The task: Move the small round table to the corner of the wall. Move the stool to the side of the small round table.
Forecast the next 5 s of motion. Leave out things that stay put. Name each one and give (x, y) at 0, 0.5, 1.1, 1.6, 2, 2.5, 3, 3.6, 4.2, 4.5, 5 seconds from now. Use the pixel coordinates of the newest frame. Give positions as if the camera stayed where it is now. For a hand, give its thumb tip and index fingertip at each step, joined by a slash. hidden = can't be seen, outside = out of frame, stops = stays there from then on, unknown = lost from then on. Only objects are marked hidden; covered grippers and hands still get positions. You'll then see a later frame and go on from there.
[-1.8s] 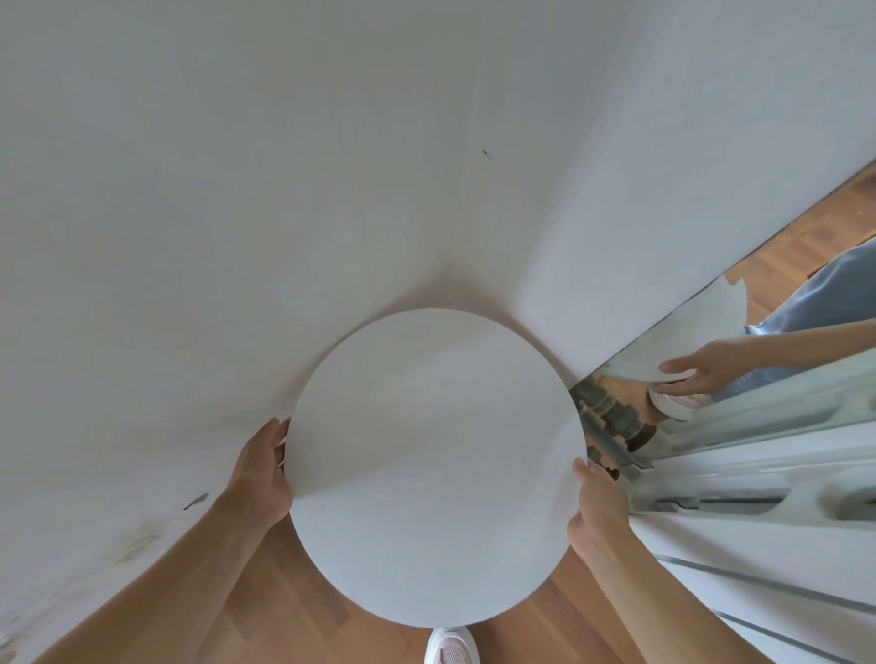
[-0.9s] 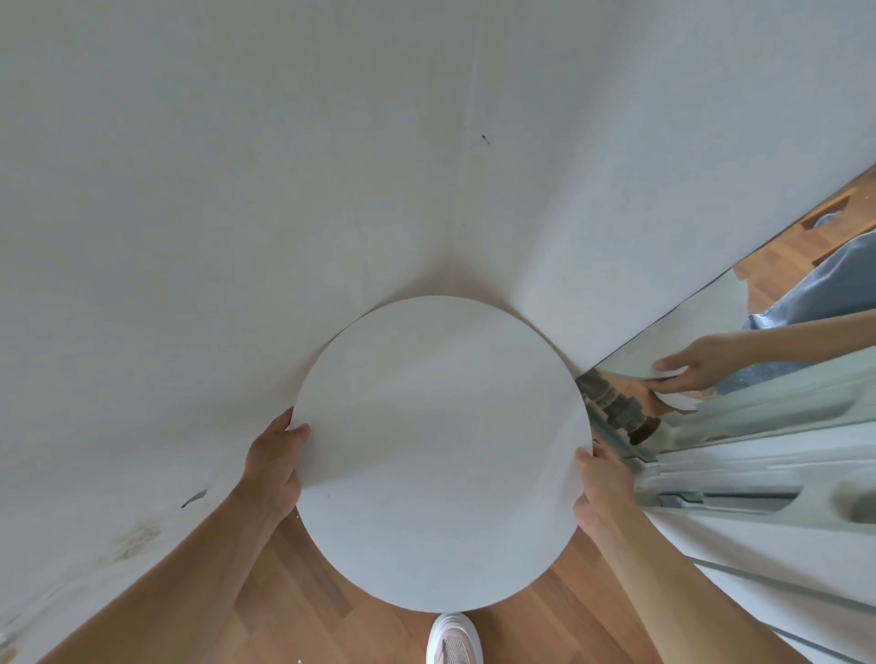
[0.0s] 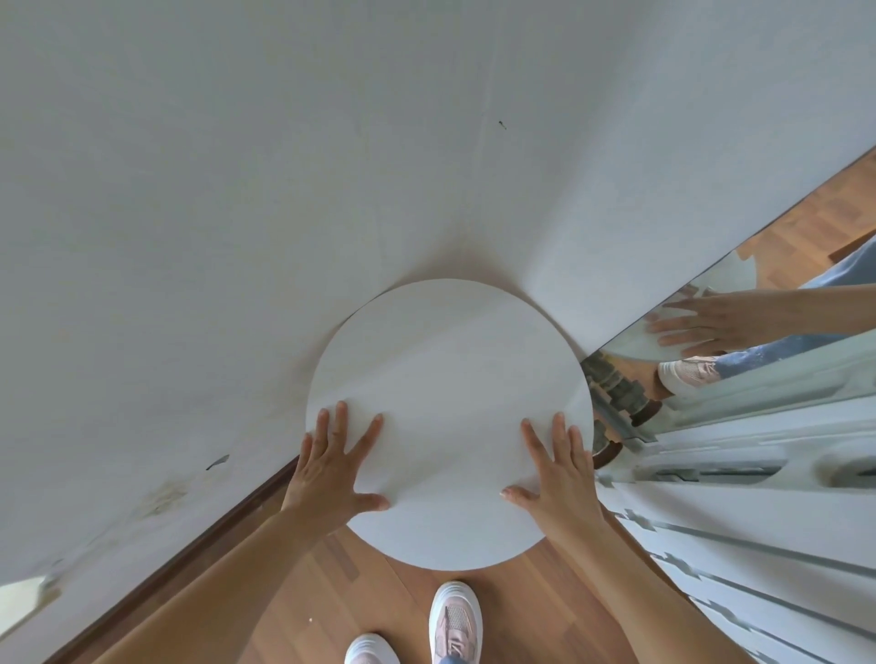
left hand: (391, 495)/(373, 408) (390, 483)/(373, 404) (149, 462)/(201, 478) outside unknown
right hand: (500, 482)/(531, 412) (508, 469)/(530, 408) (432, 455)/(449, 395) (62, 571)/(224, 402) unknown

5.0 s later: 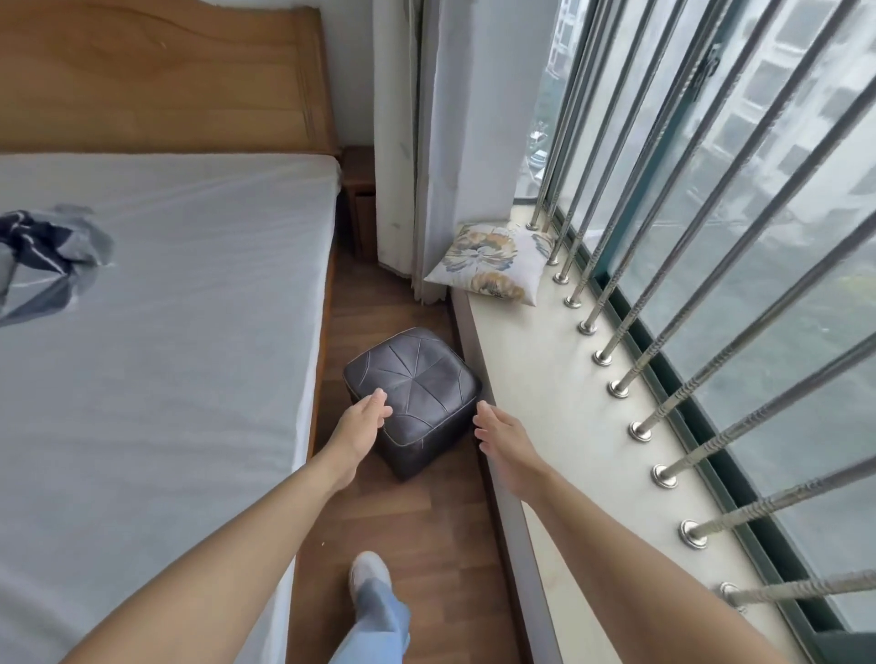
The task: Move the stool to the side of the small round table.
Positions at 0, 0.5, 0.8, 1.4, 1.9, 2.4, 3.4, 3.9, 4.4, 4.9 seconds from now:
dark leather stool: (412, 390) (412, 390) (412, 390) (412, 390) (412, 394) (403, 394) (409, 382) (411, 344) (439, 353) (494, 440)
left hand: (379, 389)/(387, 394) (365, 317)/(370, 328) (363, 313)/(366, 325) (378, 355)/(377, 365) (386, 390)/(373, 405) (374, 382)/(361, 389) (369, 363)/(361, 360) (368, 303)/(357, 305) (396, 288)/(390, 286) (465, 348)/(462, 344)
right hand: (480, 406)/(466, 415) (446, 318)/(449, 330) (437, 301)/(440, 325) (442, 332)/(447, 336) (444, 360)/(458, 354) (439, 369)/(454, 365) (440, 352)/(448, 351) (457, 317)/(469, 320) (494, 341)/(513, 354) (565, 455)/(585, 485)

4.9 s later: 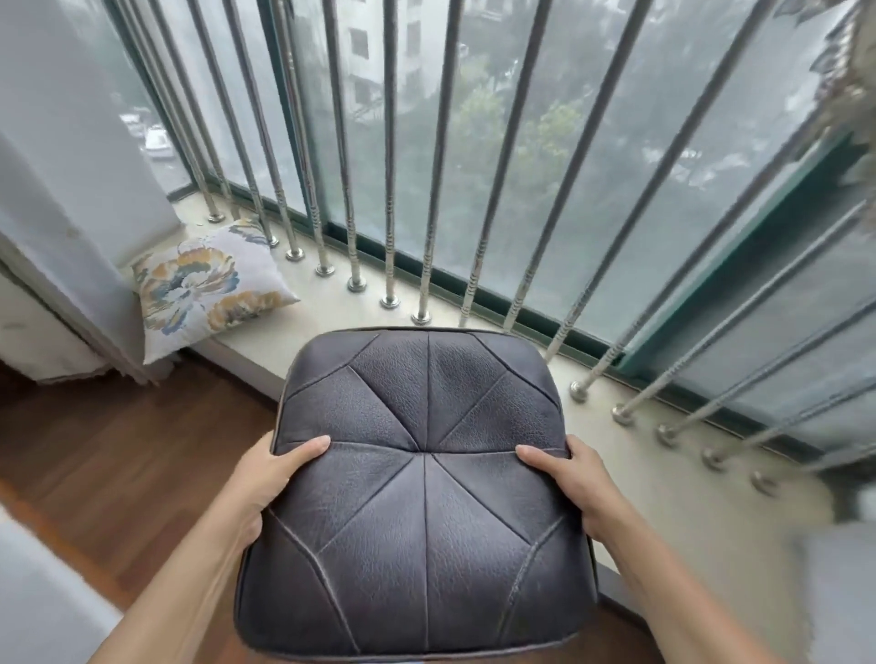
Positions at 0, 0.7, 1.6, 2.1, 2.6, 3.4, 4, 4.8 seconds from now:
dark leather stool: (422, 479) (652, 589) outside outside outside outside outside outside
left hand: (331, 440)/(318, 433) (583, 485)/(560, 472) outside outside outside outside outside outside
right hand: (513, 451)/(529, 449) (817, 642)/(809, 634) outside outside outside outside outside outside

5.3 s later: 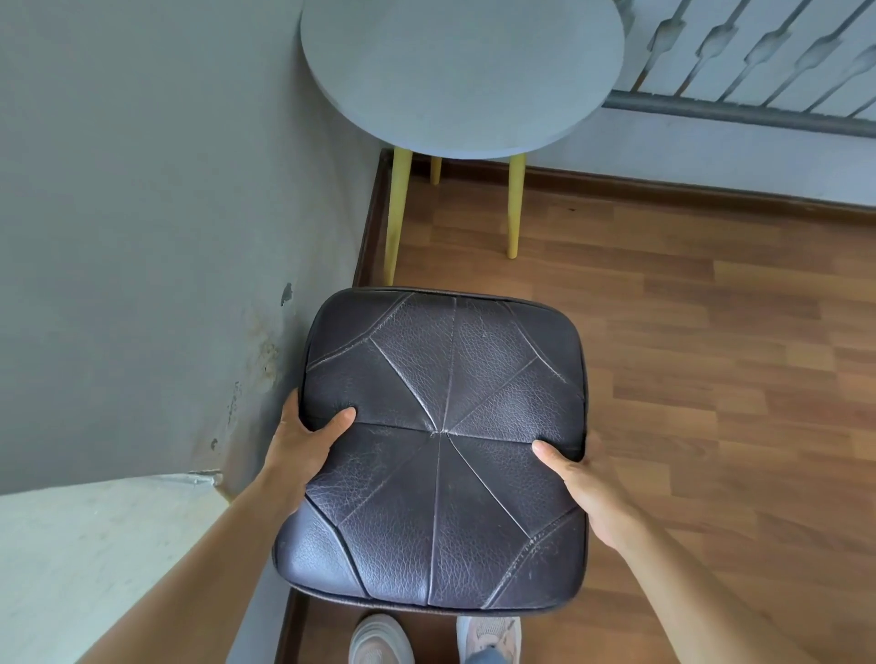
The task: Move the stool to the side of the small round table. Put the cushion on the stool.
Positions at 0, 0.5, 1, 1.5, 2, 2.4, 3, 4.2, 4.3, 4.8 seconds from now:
left hand: (357, 409)/(323, 386) (356, 414)/(299, 387) (396, 517)/(377, 423) (381, 532)/(369, 433) outside/(227, 514) unknown
right hand: (530, 442)/(552, 420) (525, 447)/(554, 422) (496, 510)/(537, 426) (520, 512)/(550, 432) outside/(685, 536) unknown

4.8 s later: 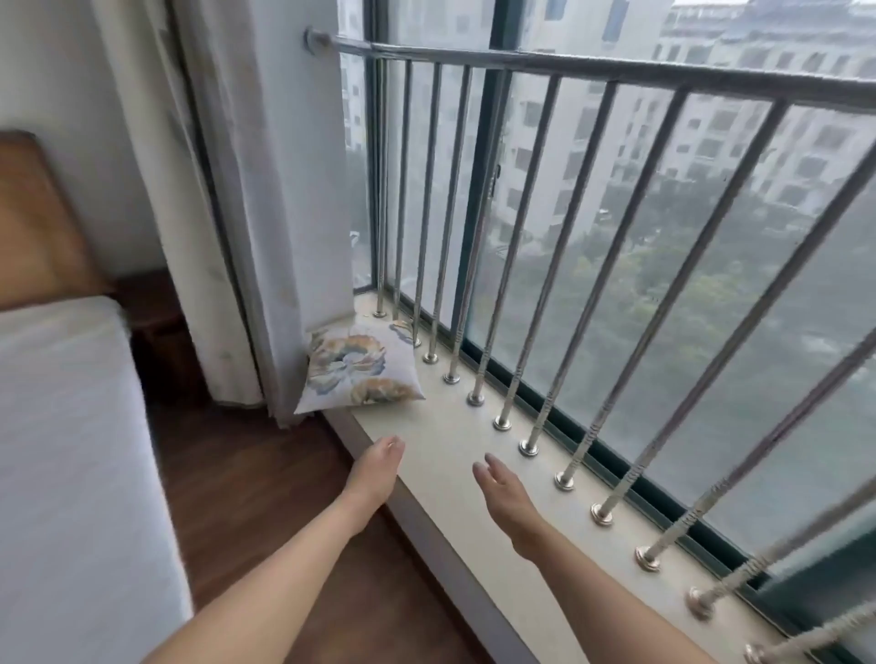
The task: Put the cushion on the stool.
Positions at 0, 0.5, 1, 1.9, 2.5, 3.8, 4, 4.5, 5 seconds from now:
floral cushion: (360, 366) (360, 366) (360, 366) (360, 366) (359, 367) (358, 386) (351, 375) (357, 346) (375, 352)
left hand: (399, 442)/(409, 451) (327, 387)/(335, 388) (317, 336)/(326, 338) (286, 291)/(295, 294) (319, 326)/(307, 333) (325, 348)/(320, 352) (320, 335)/(317, 337) (326, 290)/(326, 292) (344, 285)/(350, 286)
right hand: (475, 462)/(484, 452) (390, 389)/(398, 384) (379, 325)/(380, 327) (338, 293)/(348, 299) (377, 324)/(389, 328) (382, 347)/(395, 346) (378, 339)/(392, 340) (381, 319)/(396, 325) (383, 331)/(400, 341)

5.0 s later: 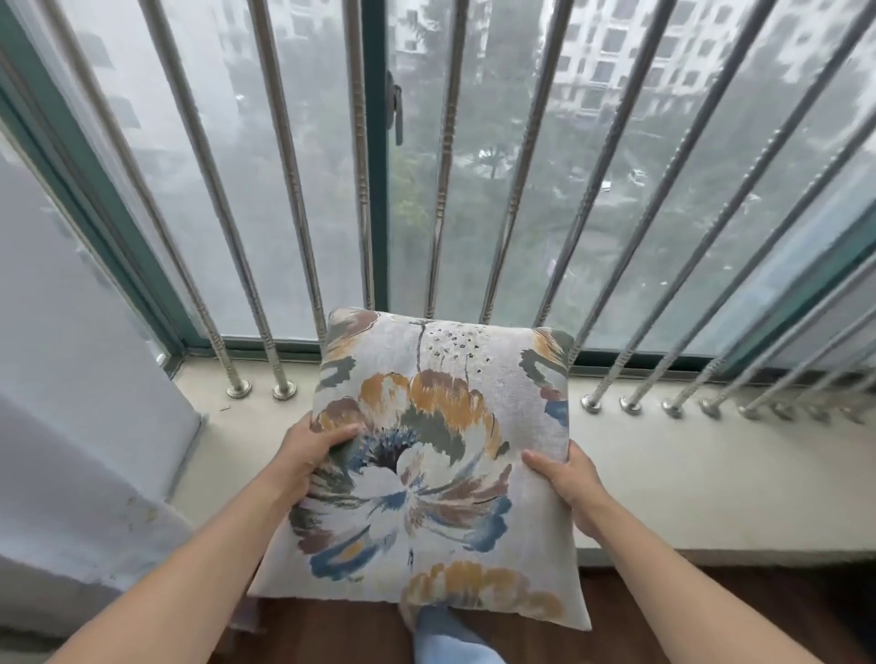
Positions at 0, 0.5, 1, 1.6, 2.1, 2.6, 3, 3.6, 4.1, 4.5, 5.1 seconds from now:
floral cushion: (431, 465) (568, 510) (778, 594) outside outside outside outside outside outside outside outside
left hand: (363, 432)/(348, 419) (529, 440)/(513, 426) (783, 507)/(753, 485) outside outside outside outside outside outside outside outside
right hand: (520, 452)/(535, 439) (705, 551)/(720, 540) outside outside outside outside outside outside outside outside outside

